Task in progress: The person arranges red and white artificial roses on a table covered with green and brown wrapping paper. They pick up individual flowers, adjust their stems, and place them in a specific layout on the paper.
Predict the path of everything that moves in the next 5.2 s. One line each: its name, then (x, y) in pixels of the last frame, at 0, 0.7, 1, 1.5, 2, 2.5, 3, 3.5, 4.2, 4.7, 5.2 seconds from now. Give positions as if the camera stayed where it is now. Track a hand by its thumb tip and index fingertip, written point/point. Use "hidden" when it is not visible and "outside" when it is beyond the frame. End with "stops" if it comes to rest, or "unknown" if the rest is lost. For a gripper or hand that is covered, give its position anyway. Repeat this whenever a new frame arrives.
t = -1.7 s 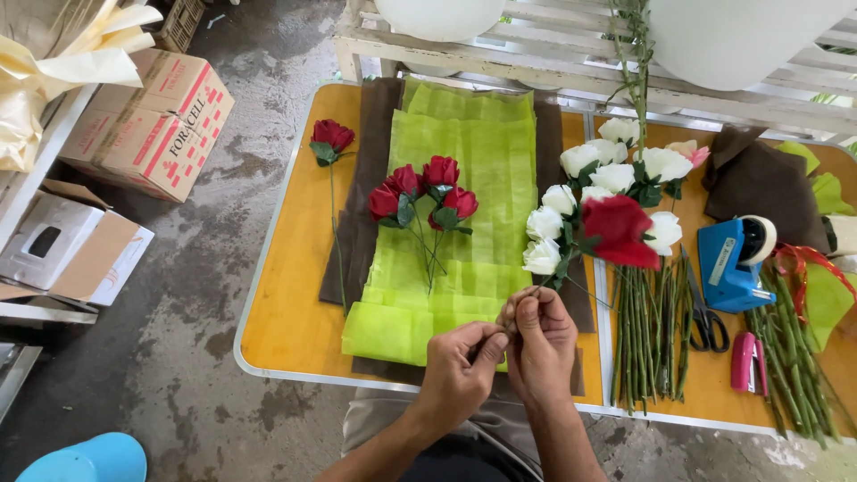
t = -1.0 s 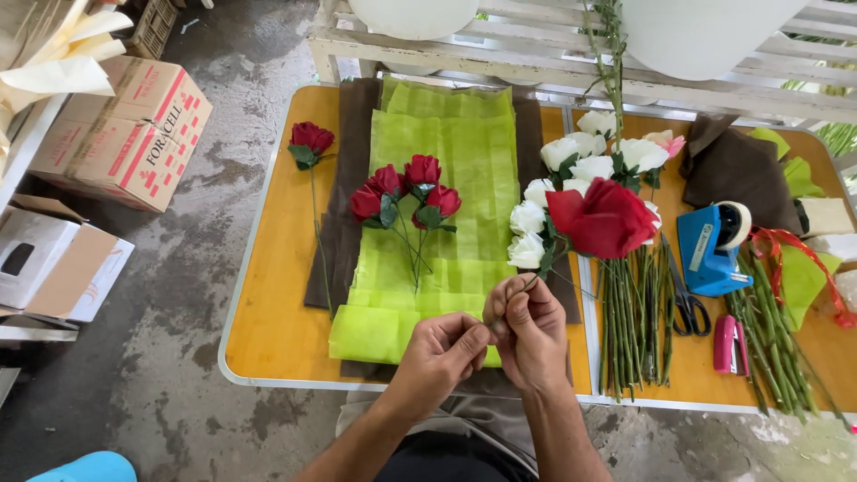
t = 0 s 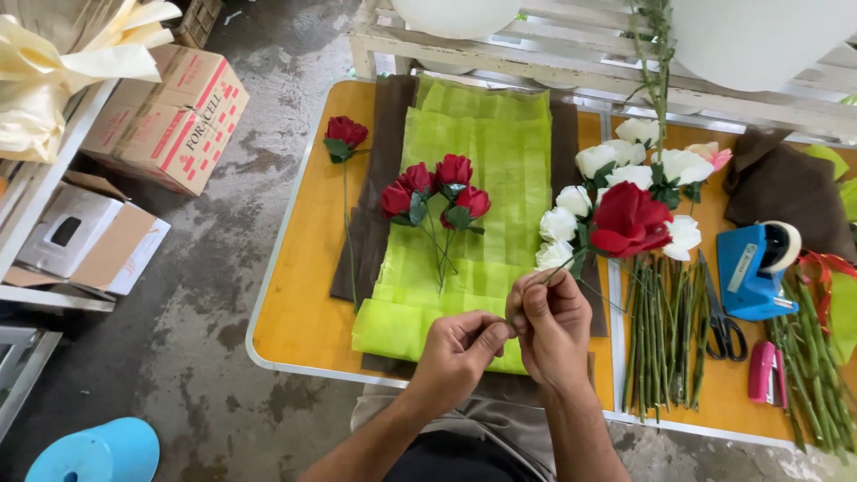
red artificial rose: (624, 225) (610, 211) (643, 232) (634, 232) (626, 233) (681, 295) (718, 321) (686, 290) (674, 312) (668, 317) (628, 294)
left hand: (511, 327)/(511, 345) (506, 311)/(511, 317) (520, 323)/(517, 311) (507, 326)/(507, 308) (505, 326)/(511, 316) (520, 348)/(522, 330) (525, 343)/(520, 334) (523, 333)/(520, 337) (520, 334)/(491, 348) (510, 360)/(495, 372) (509, 321)/(490, 334)
right hand: (533, 287)/(529, 293) (526, 278)/(528, 285) (553, 295)/(551, 298) (552, 293)/(554, 278) (534, 299)/(538, 293) (545, 345)/(544, 329) (548, 354)/(544, 335) (543, 346)/(538, 324) (537, 342)/(528, 326) (523, 361)/(530, 358) (518, 324)/(513, 311)

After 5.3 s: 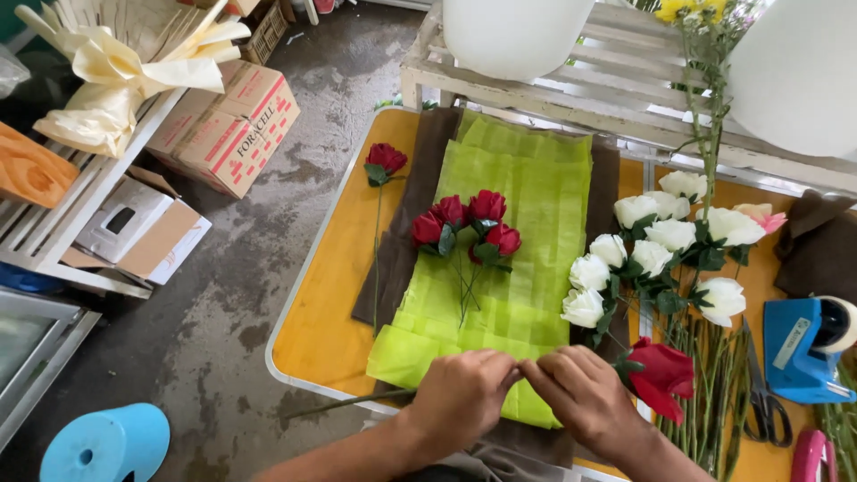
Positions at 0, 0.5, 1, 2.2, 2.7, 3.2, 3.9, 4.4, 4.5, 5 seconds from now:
red artificial rose: (653, 372) (590, 324) (347, 143) (394, 113) (391, 114) (395, 139) (384, 137) stops
red artificial rose: (384, 162) (384, 162) (384, 162) (421, 130) (417, 128) (417, 149) stops
red artificial rose with loose petal: (499, 242) (499, 242) (499, 242) (499, 242) (499, 242) (499, 242) (499, 242) (504, 244) (503, 247) (525, 229)
left hand: (521, 372)/(502, 381) (478, 386)/(467, 390) (347, 248)/(350, 236) (372, 201)/(373, 187) (373, 203)/(375, 186) (377, 217)/(380, 208) (377, 222)/(364, 209) (484, 277)/(480, 273) (483, 286)/(474, 279) (512, 268)/(514, 271)
right hand: (533, 375)/(526, 359) (494, 387)/(483, 375) (442, 348)/(438, 338) (387, 251)/(390, 236) (381, 246)/(385, 232) (382, 251)/(393, 240) (415, 308)/(414, 295) (582, 398)/(579, 388) stops

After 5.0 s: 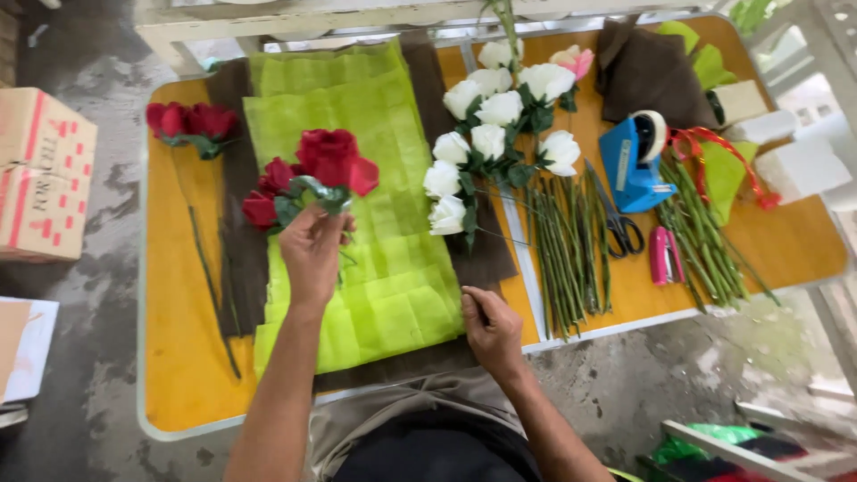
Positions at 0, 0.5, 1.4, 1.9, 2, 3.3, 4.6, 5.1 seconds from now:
red artificial rose with loose petal: (332, 163) (364, 233) (361, 232) (362, 231) (362, 231) (361, 231) (354, 232) (341, 261)
thin green stem stick: hidden hidden (620, 255) (588, 247) (576, 250) (617, 296) hidden hidden
left hand: (342, 209)/(346, 211) (388, 276)/(389, 273) stops
right hand: (466, 296)/(462, 290) (467, 295)/(464, 290) (620, 235)/(624, 224) (631, 221)/(638, 210) (623, 223)/(630, 213) (627, 261)/(636, 252) (576, 222)/(581, 214) (579, 217)/(587, 209)

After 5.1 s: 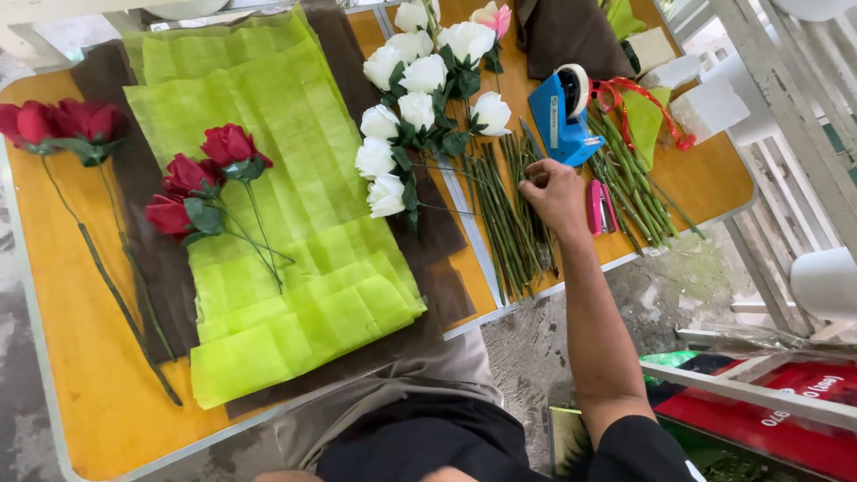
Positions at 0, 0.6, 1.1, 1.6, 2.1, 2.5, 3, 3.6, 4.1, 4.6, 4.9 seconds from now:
red artificial rose with loose petal: (270, 271) (231, 363) (258, 264) (216, 236) (84, 317) (84, 373) (92, 363) (109, 349) (104, 352) (107, 364) (100, 365)
green stem stick: hidden hidden (552, 190) (633, 121) (378, 347) stops
right hand: (520, 184)/(526, 174) (519, 187)/(523, 174) (545, 163)/(542, 160) (608, 150)/(608, 140) (362, 345)/(352, 330) (355, 339)/(347, 323) stops

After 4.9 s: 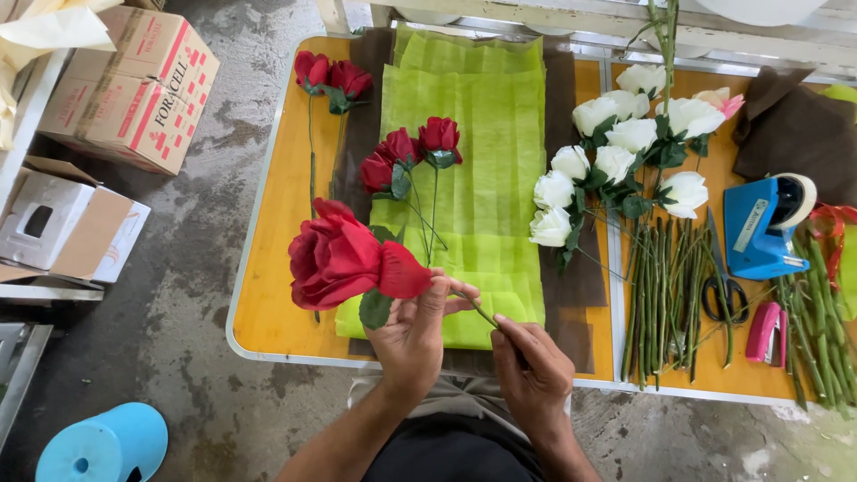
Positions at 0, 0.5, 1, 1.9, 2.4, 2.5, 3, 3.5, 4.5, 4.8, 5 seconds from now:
red artificial rose with loose petal: (345, 260) (296, 255) (326, 278) (354, 283) (367, 232) (368, 221) (420, 200) (528, 233) (669, 269) (672, 268) (670, 288)
green stem stick: (518, 348) (554, 319) (556, 301) (559, 291) (574, 315) (550, 320) (509, 355) (495, 355) (461, 355) stops
left hand: (442, 281)/(449, 281) (412, 270)/(421, 268) (437, 298)/(447, 297) (454, 292)/(477, 298) (451, 267)/(456, 270) (446, 260)/(449, 265) (475, 260)/(473, 264) (491, 273)/(496, 270) (496, 321)/(507, 293) stops
right hand: (496, 337)/(497, 318) (571, 311)/(563, 309) (571, 268)/(563, 271) (606, 285)/(595, 289) (533, 297)/(516, 294) (521, 296)/(491, 291) (485, 295)/(490, 282) (509, 274)/(505, 265) (551, 276)/(542, 278) (548, 274)/(540, 278) (544, 276)/(535, 280)

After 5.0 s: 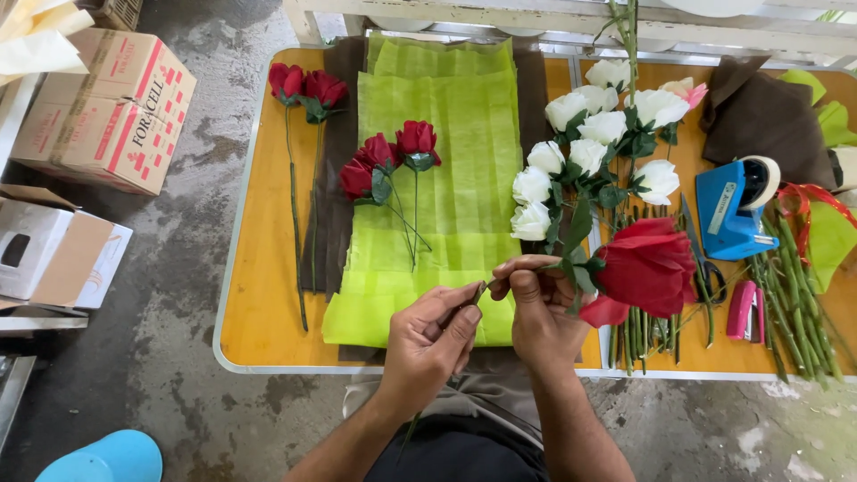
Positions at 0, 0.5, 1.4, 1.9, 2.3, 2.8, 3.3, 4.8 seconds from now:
red artificial rose with loose petal: (636, 269) (607, 250) (566, 208) (561, 212) (561, 218) (550, 220) (558, 214) (535, 222)
green stem stick: (439, 353) (438, 352) (451, 312) (449, 320) (452, 324) (452, 320) (455, 312) (438, 309)
left hand: (476, 313)/(485, 283) (477, 310)/(484, 285) (475, 303)/(483, 287) (481, 306)/(488, 308) (483, 310)/(488, 312) (484, 303)/(488, 309) (479, 295)/(482, 305) (463, 293)/(465, 305)
right hand: (518, 267)/(510, 272) (504, 267)/(500, 274) (505, 257)/(500, 261) (500, 264)/(503, 285) (499, 271)/(501, 289) (497, 270)/(502, 278) (505, 265)/(506, 267) (483, 263)/(475, 264)

